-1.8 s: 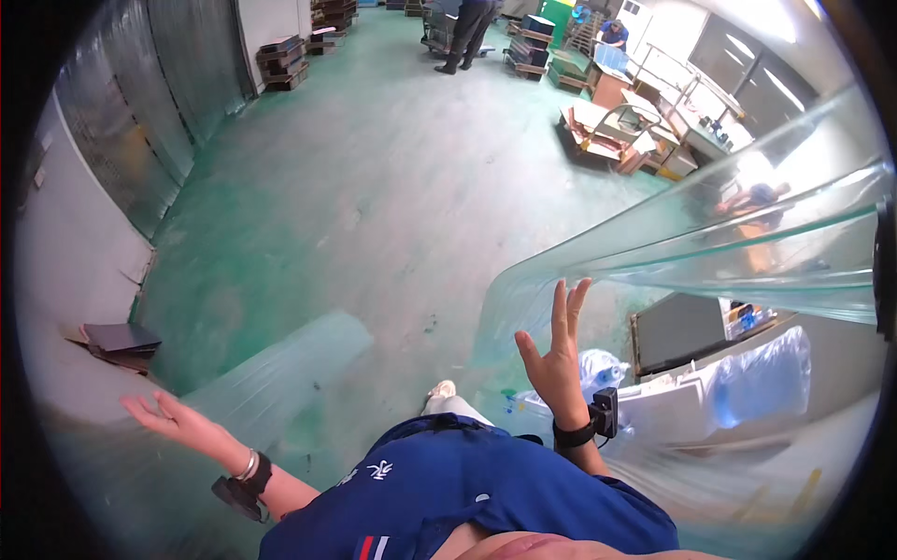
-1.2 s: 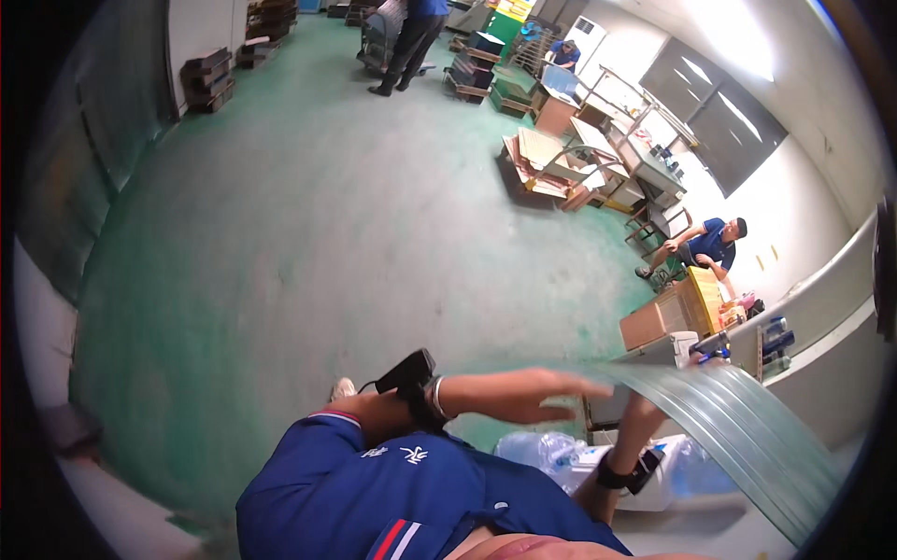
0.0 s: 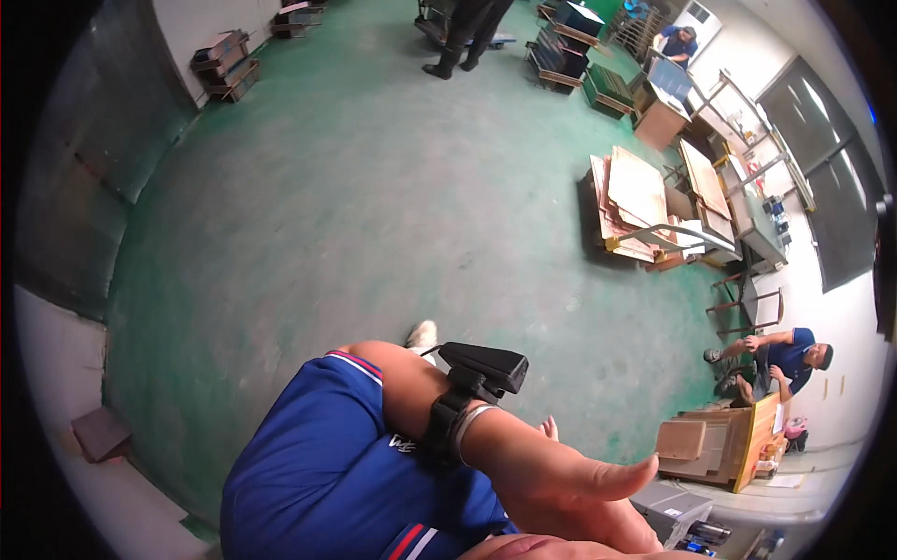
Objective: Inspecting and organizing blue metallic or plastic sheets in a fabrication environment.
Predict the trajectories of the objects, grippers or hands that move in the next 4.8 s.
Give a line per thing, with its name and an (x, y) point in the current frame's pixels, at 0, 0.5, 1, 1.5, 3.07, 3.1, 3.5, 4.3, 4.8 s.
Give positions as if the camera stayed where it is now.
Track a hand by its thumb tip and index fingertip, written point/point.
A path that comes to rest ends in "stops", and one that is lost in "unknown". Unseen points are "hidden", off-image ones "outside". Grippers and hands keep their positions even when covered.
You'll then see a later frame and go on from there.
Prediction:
left hand: (678, 479)/outside (672, 130)/(724, 208) (650, 65)/(681, 104) (593, 73)/(601, 83) (594, 65)/(596, 68) (593, 64)/(595, 67) (593, 52)/(594, 54) (576, 49)/(574, 51) (564, 44)/(564, 48)
right hand: (538, 429)/(551, 421) (538, 391)/(537, 387) (567, 296)/(563, 296) (599, 215)/(595, 214) (625, 159)/(623, 161) (626, 160)/(624, 162) (648, 115)/(647, 117) (633, 87)/(631, 90) (636, 73)/(635, 74)

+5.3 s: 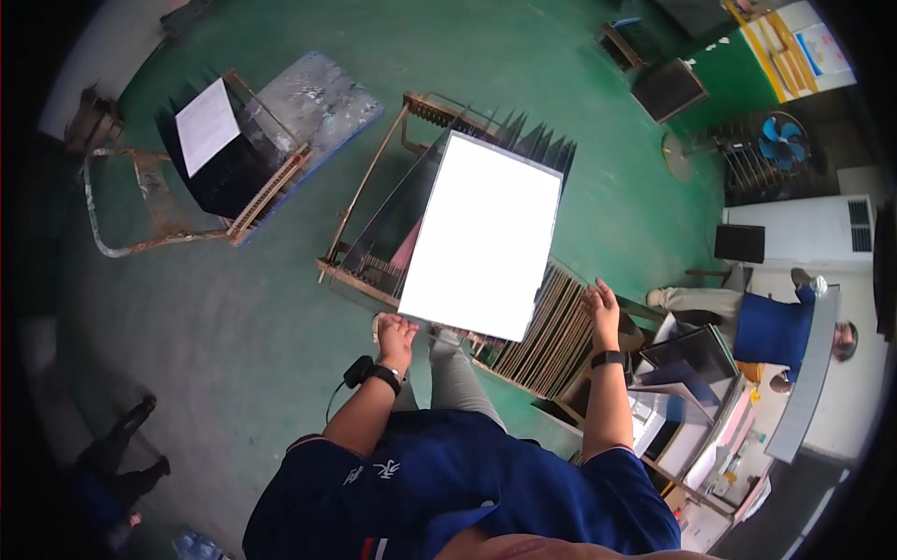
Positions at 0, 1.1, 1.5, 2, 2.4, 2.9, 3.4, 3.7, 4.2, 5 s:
metal rack of dark blue panels: (439, 221) (425, 282) (390, 353) (384, 424) (398, 422) (420, 414) (429, 409) stops
white form in a clear sleeve: (484, 235) (449, 310) (411, 428) (406, 482) (410, 480) (430, 466) (433, 444) (407, 440) stops
pink form in a clear sleeve: (406, 249) (406, 249) (406, 249) (406, 249) (406, 249) (406, 249) (406, 249) (406, 249) (406, 249) (387, 339)
blue patterned circuit panel: hidden (385, 241) (381, 321) (363, 395) (390, 399) (413, 397) (418, 389) (406, 394) stops
left hand: (385, 312)/(395, 318) (355, 384)/(363, 381) (315, 453)/(328, 444) (331, 500)/(333, 494) (330, 475)/(333, 469) (342, 443)/(346, 437) (346, 456)/(344, 450) (391, 498)/(386, 490) outside outside
right hand: (595, 292)/(597, 279) (520, 174)/(515, 166) (532, 257)/(531, 244) (507, 356)/(506, 344) (503, 401)/(503, 391) (509, 419)/(509, 410) (517, 412)/(517, 401) (501, 367)/(501, 355) (432, 279)/(423, 266) (391, 329)/(381, 311)

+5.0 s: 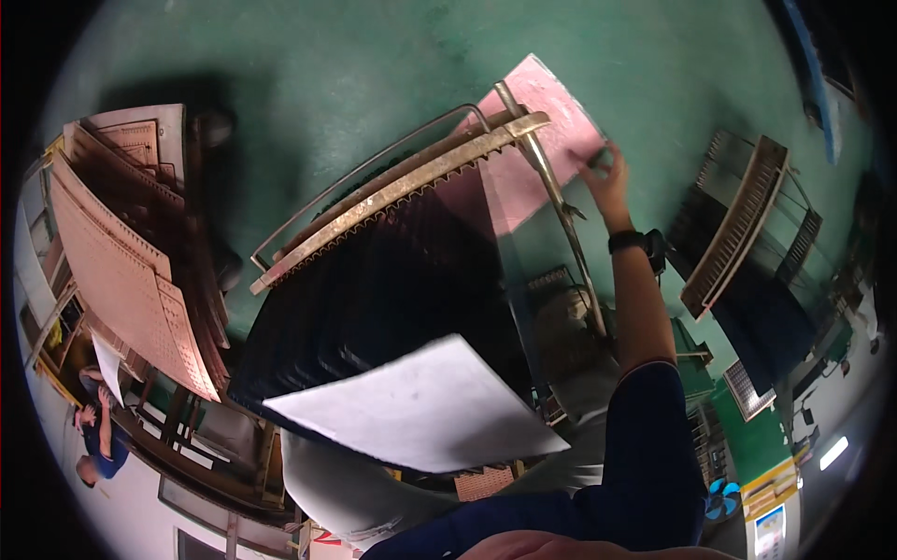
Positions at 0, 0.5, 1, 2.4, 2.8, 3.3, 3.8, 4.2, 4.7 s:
pink form in a clear sleeve: (526, 140) (714, 156) (811, 366) hidden hidden hidden hidden (809, 317) (809, 317)
round swivel stool: hidden hidden hidden (385, 525) (385, 525) (374, 503) (365, 483) hidden hidden
left hand: (185, 527)/(182, 520) (146, 488)/(144, 479) outside/(227, 559) (344, 500)/(348, 491) (341, 500)/(345, 492) (338, 499)/(345, 491) (352, 485)/(357, 477) (359, 474)/(362, 470) (349, 484)/(352, 482)
right hand: (577, 166)/(608, 142) (722, 218)/(716, 217) (763, 395)/(759, 385) (473, 391)/(473, 381) (446, 449)/(440, 443) (355, 454)/(352, 453) (401, 448)/(398, 446) (485, 456)/(486, 449) (482, 519)/(486, 509)

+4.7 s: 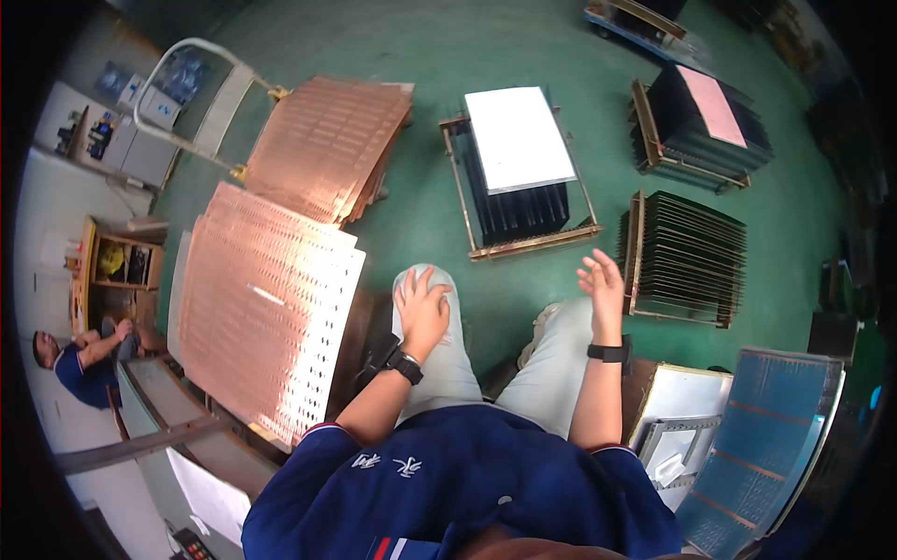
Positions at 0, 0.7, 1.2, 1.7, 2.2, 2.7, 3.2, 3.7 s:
white form in a clear sleeve: (519, 137) (519, 137) (530, 139) (591, 266) (617, 354) (624, 349) (637, 360) (681, 456)
left hand: (442, 301)/(447, 290) (422, 329)/(431, 315) (428, 320)/(438, 311) (503, 276)/(514, 258) (556, 298)/(558, 299) (553, 297)/(555, 300) (574, 339)/(580, 327) (538, 356)/(545, 348)
right hand: (598, 262)/(595, 251) (662, 112)/(660, 108) (584, 172)/(596, 169) (696, 276)/(694, 266) (764, 366)/(765, 336) (683, 387)/(673, 360) (646, 413)/(651, 389) (677, 494)/(681, 484)

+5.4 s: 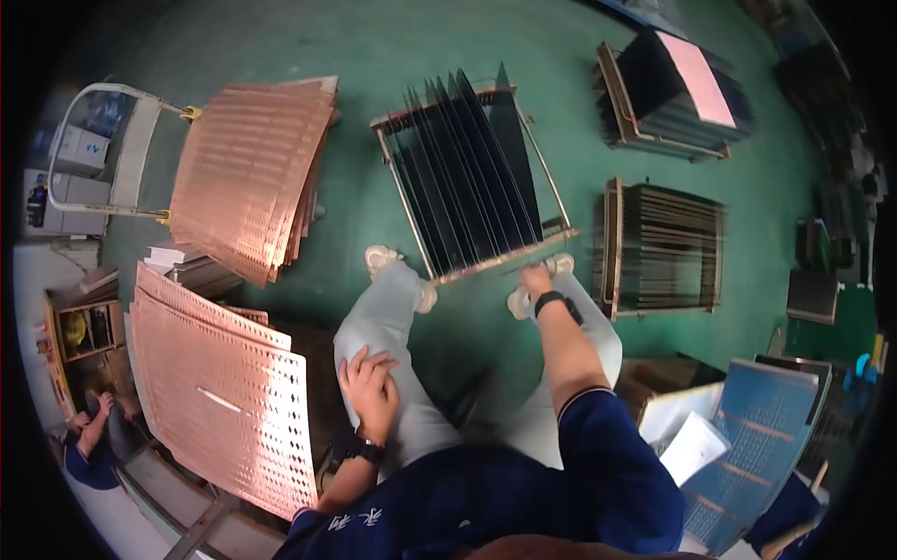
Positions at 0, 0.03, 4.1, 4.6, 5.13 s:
metal rack of dark blue panels: (469, 185) (466, 183) (461, 209) stops
right hand: (525, 266)/(520, 258) (521, 267)/(518, 259) (751, 499)/(763, 495) (737, 435)/(750, 422) (629, 389)/(635, 375)

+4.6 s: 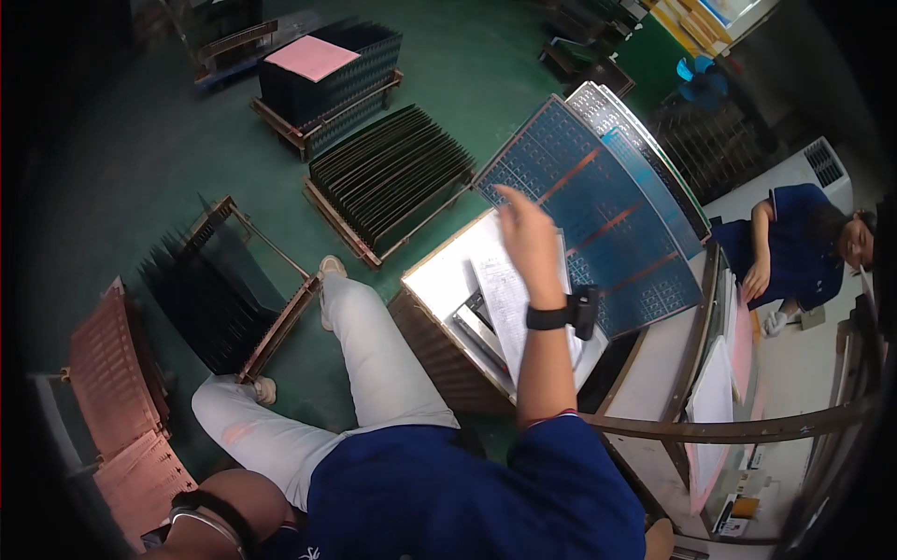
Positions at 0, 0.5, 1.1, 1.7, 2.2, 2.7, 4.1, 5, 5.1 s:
blue patterned circuit panel: hidden hidden hidden (232, 254) (227, 239) (266, 221) (265, 285) (233, 247) (233, 245)
right hand: (502, 211)/(503, 190) (341, 285)/(334, 273) (327, 297)/(320, 286) (265, 287)/(268, 276) (255, 254)/(263, 250) (413, 209)/(401, 209) (419, 217)/(403, 201) (406, 229)/(398, 213) (409, 226)/(399, 210)

